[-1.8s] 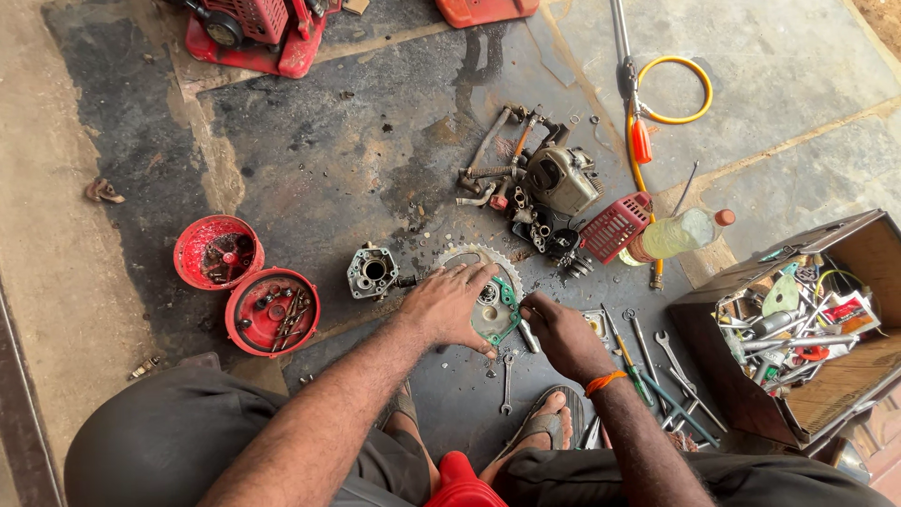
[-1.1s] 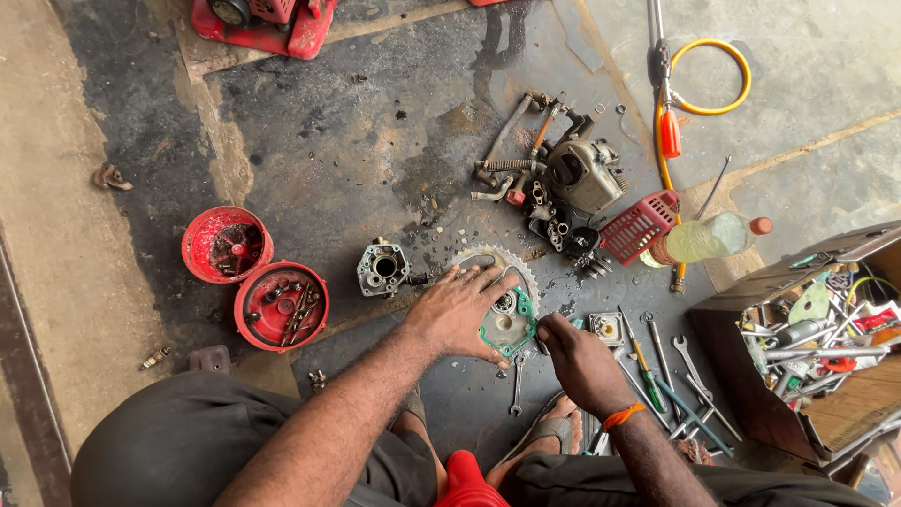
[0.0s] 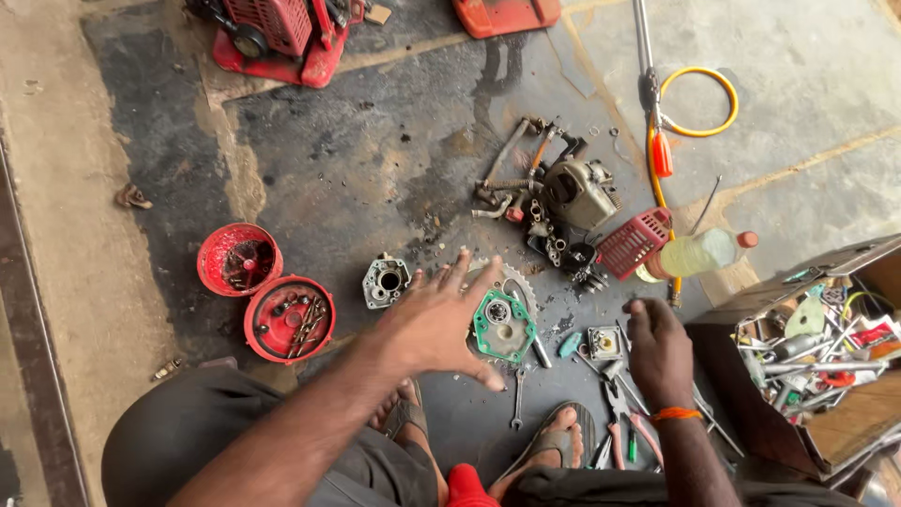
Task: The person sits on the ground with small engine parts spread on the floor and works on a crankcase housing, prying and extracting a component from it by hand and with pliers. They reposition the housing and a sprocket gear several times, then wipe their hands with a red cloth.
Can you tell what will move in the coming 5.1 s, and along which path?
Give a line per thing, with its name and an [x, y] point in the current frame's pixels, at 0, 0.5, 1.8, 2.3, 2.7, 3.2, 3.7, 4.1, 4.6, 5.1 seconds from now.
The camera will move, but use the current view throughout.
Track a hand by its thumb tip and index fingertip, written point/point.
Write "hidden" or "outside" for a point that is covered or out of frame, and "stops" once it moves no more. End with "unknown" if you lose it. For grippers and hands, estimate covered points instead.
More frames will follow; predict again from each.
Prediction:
small green-handled blade: hidden [599, 350] [588, 404] [597, 415] [591, 408] [583, 390] [597, 366] [664, 372] hidden hidden
left hand: [500, 391]/[499, 246] [531, 412]/[470, 324] [535, 414]/[462, 363] [538, 414]/[475, 358] [541, 405]/[476, 339] [548, 401]/[488, 342] [542, 396]/[476, 326] [550, 401]/[478, 324] [548, 406]/[495, 324] [505, 371]/[502, 257]
right hand: [634, 302]/[626, 306] [582, 364]/[563, 345] [548, 425]/[539, 387] [547, 426]/[546, 399] [547, 420]/[543, 393] [555, 405]/[547, 375] [583, 375]/[560, 367] [634, 398]/[643, 360] [644, 473]/[650, 461] [588, 333]/[588, 336]

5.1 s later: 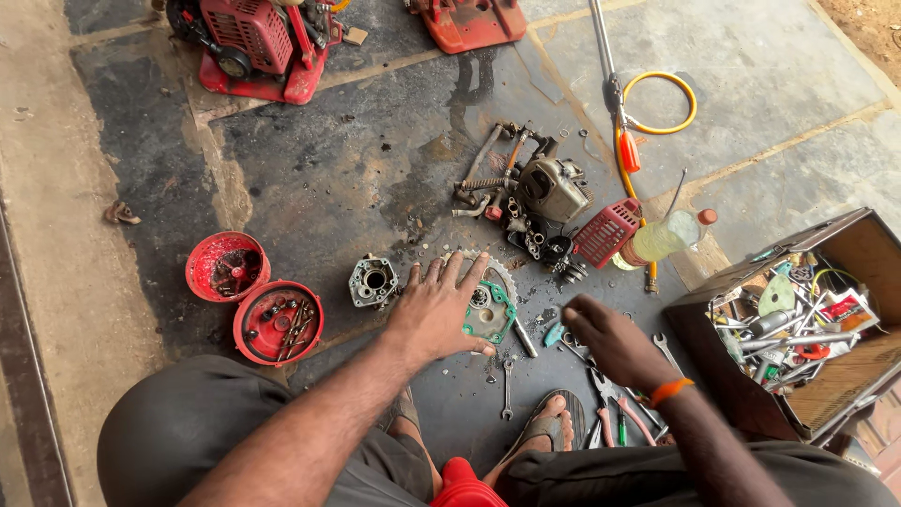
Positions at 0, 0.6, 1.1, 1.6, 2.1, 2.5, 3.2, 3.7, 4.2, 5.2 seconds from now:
left hand: [491, 358]/[481, 247] [495, 364]/[490, 276] [493, 368]/[491, 280] [490, 372]/[490, 279] [490, 371]/[489, 280] [490, 363]/[486, 275] [488, 366]/[492, 275] [489, 366]/[490, 269] stops
right hand: [568, 317]/[570, 322] [526, 316]/[527, 324] [522, 321]/[524, 322] [519, 318]/[519, 313] [518, 324]/[520, 319] [521, 322]/[524, 320] [522, 305]/[525, 308] [520, 305]/[526, 309] [512, 303]/[519, 305] [511, 320]/[514, 325]

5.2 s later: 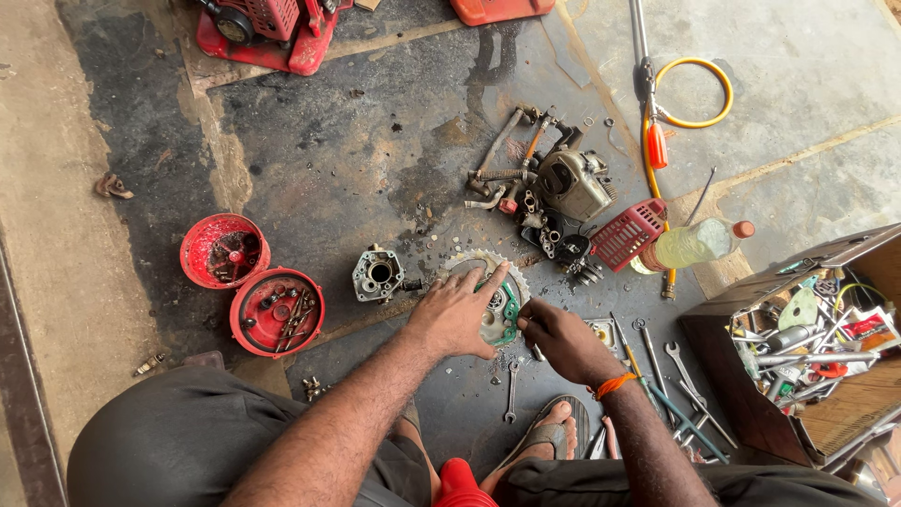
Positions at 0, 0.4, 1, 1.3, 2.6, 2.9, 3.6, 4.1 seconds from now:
red and brown cloth: [691, 455] [691, 455] [691, 455] [691, 455] hidden hidden outside [577, 439]
left hand: [489, 363]/[503, 263] [475, 361]/[496, 264] [534, 340]/[501, 198] [540, 331]/[496, 194] [464, 261]/[431, 185] [436, 258]/[383, 203] [579, 379]/[513, 327] [572, 403]/[530, 328]
right hand: [521, 323]/[523, 328] [518, 325]/[519, 333] [508, 327]/[510, 335] [508, 326]/[505, 328] outside [672, 435]/[685, 415] outside [591, 411]/[568, 378]

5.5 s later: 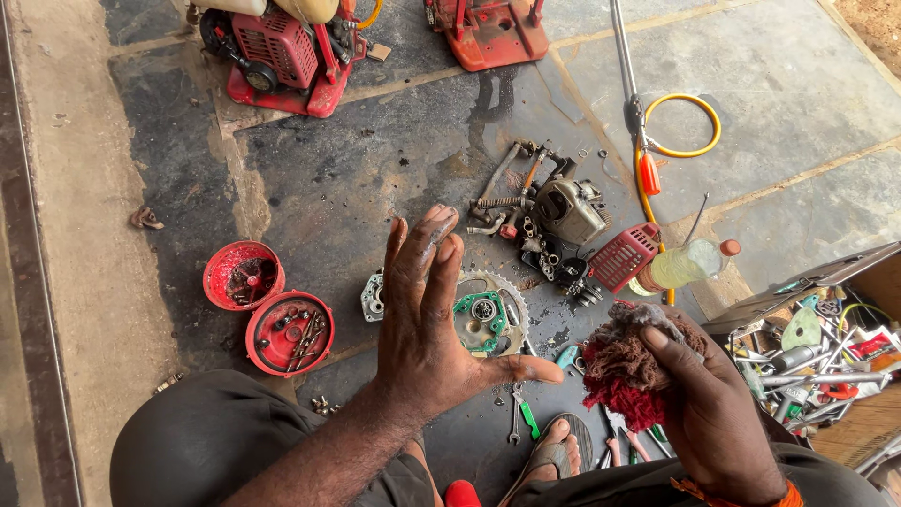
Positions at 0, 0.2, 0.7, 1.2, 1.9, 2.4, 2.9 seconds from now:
red and brown cloth: [633, 366] [629, 367] [629, 366] [623, 344] [526, 353] [608, 299] [575, 362]
left hand: [557, 379]/[455, 243] [556, 380]/[459, 244] [556, 377]/[474, 241] [566, 402]/[571, 295] [455, 251]/[546, 253] [570, 334]/[541, 251] [588, 376]/[547, 268]
right hand: [656, 334]/[627, 309] [648, 333]/[617, 312] [648, 333]/[619, 313] [614, 362]/[616, 306] [505, 372]/[518, 337] [641, 278]/[624, 252] [593, 322]/[570, 307]

